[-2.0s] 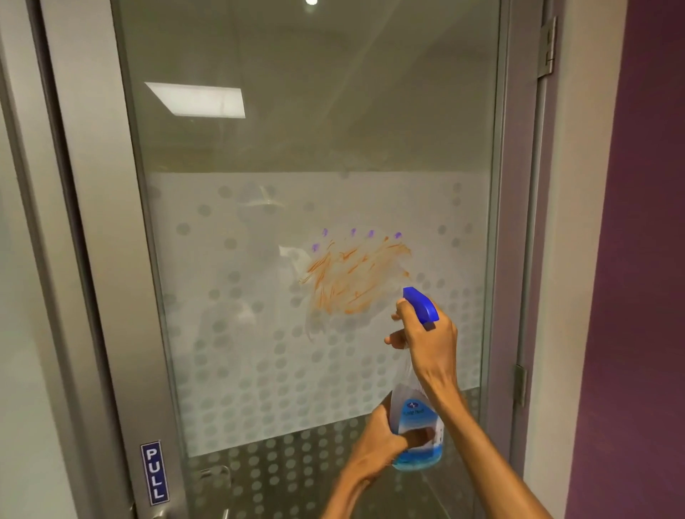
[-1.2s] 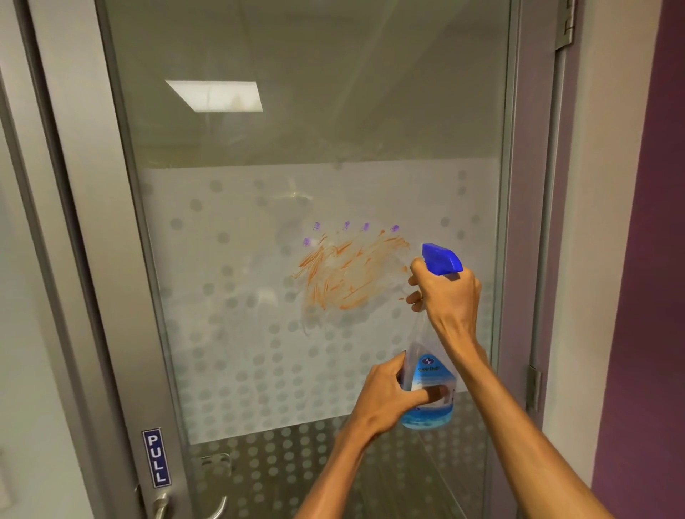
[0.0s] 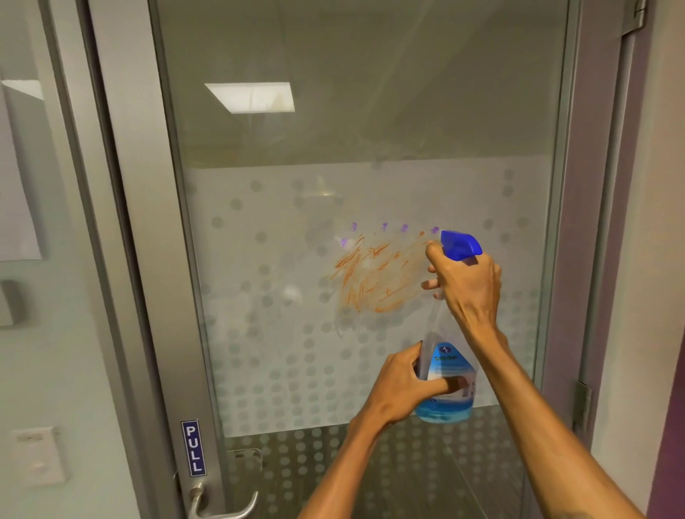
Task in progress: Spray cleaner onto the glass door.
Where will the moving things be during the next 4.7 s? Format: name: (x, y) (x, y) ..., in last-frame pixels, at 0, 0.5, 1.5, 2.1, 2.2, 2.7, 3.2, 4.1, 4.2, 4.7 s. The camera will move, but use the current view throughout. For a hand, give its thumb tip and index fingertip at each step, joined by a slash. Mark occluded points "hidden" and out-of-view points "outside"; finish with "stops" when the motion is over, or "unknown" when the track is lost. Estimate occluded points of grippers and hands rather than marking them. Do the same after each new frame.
spray bottle with blue trigger head: (446, 334) (400, 341) (374, 345) (381, 338) (391, 335) (433, 329) (471, 336) (400, 421) (391, 428) (406, 405)
left hand: (453, 378)/(444, 356) (410, 385)/(403, 363) (384, 385)/(378, 364) (392, 380)/(386, 358) (401, 376)/(396, 354) (439, 371)/(433, 350) (477, 381)/(467, 358) (410, 473)/(400, 437) (400, 482)/(388, 448) (405, 454)/(394, 427)
right hand: (434, 247)/(436, 261) (384, 261)/(389, 277) (353, 270)/(355, 279) (364, 262)/(365, 275) (377, 258)/(376, 269) (424, 253)/(421, 267) (465, 263)/(461, 277) (382, 336)/(384, 350) (377, 343)/(379, 357) (395, 321)/(394, 347)

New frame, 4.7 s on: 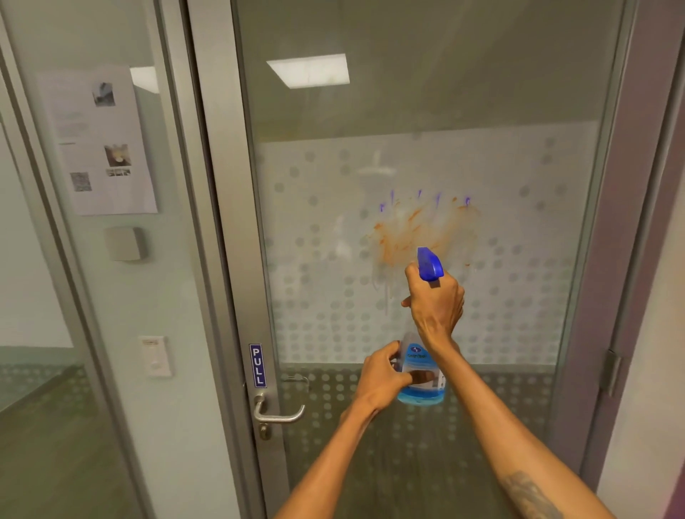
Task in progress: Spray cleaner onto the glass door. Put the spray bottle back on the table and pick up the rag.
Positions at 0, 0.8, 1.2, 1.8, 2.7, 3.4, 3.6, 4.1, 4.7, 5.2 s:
spray bottle with blue trigger head: (422, 336) (295, 350) (43, 461) hidden hidden hidden hidden hidden hidden hidden
left hand: (419, 375)/(412, 356) (306, 388)/(291, 374) outside unknown
right hand: (416, 268)/(414, 287) (281, 296)/(287, 289) outside/(7, 415) unknown

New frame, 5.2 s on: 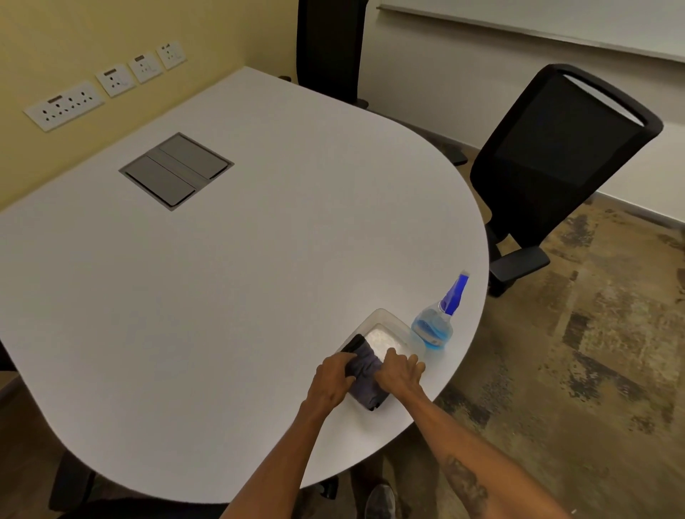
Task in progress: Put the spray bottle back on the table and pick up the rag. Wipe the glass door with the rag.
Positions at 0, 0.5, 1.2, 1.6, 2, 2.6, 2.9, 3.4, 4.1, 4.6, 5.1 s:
folded gray rag with black trim: (365, 373) (386, 369) outside hidden hidden hidden hidden hidden hidden hidden hidden
left hand: (352, 377)/(350, 355) (376, 331)/(374, 320) outside unknown
right hand: (377, 369)/(387, 355) (387, 348)/(401, 319) outside unknown

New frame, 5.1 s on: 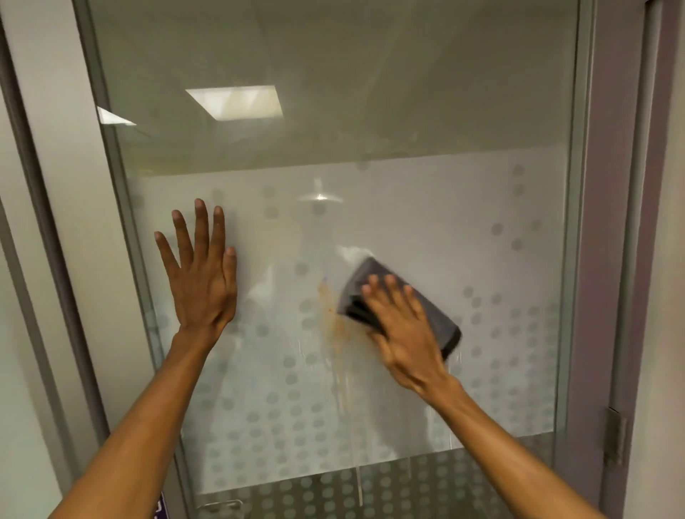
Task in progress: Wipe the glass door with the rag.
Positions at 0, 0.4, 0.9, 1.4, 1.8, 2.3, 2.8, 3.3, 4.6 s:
folded gray rag with black trim: (399, 308) (349, 272) (436, 316) (358, 413) (457, 344) (338, 451) (489, 422) (355, 462) (504, 367)
right hand: (374, 313)/(376, 274) (312, 287)/(314, 249) (412, 314)/(427, 276) (361, 421)/(329, 392) (421, 332)/(447, 302) (334, 470)/(299, 456) (474, 436)/(445, 408) (334, 472)/(340, 427) (498, 357)/(461, 350)

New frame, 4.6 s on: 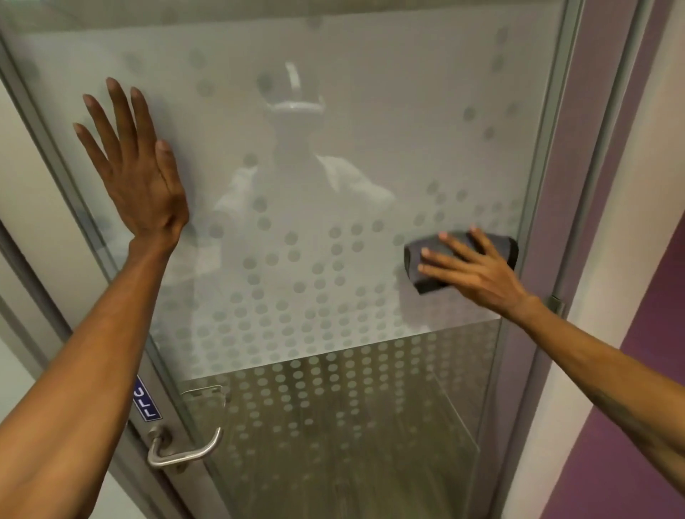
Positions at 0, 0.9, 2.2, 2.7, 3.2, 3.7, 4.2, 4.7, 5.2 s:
folded gray rag with black trim: (460, 260) (448, 227) (298, 179) (518, 114) (342, 68) (166, 115) (217, 240) (274, 359) (316, 319)
left hand: (156, 137)/(122, 91) (156, 139)/(122, 91) (148, 142)/(102, 98) (145, 141)/(91, 97) (145, 143)/(94, 99) (104, 161)/(66, 114) (98, 172)/(63, 127) (149, 231)/(138, 198) (251, 295)/(261, 282)
right hand: (455, 252)/(421, 246) (433, 233)/(439, 190) (291, 186)/(262, 151) (507, 85)/(553, 64) (293, 58)/(307, 2) (128, 127)/(92, 72) (205, 260)/(161, 233) (273, 346)/(261, 316) (339, 291)/(322, 285)

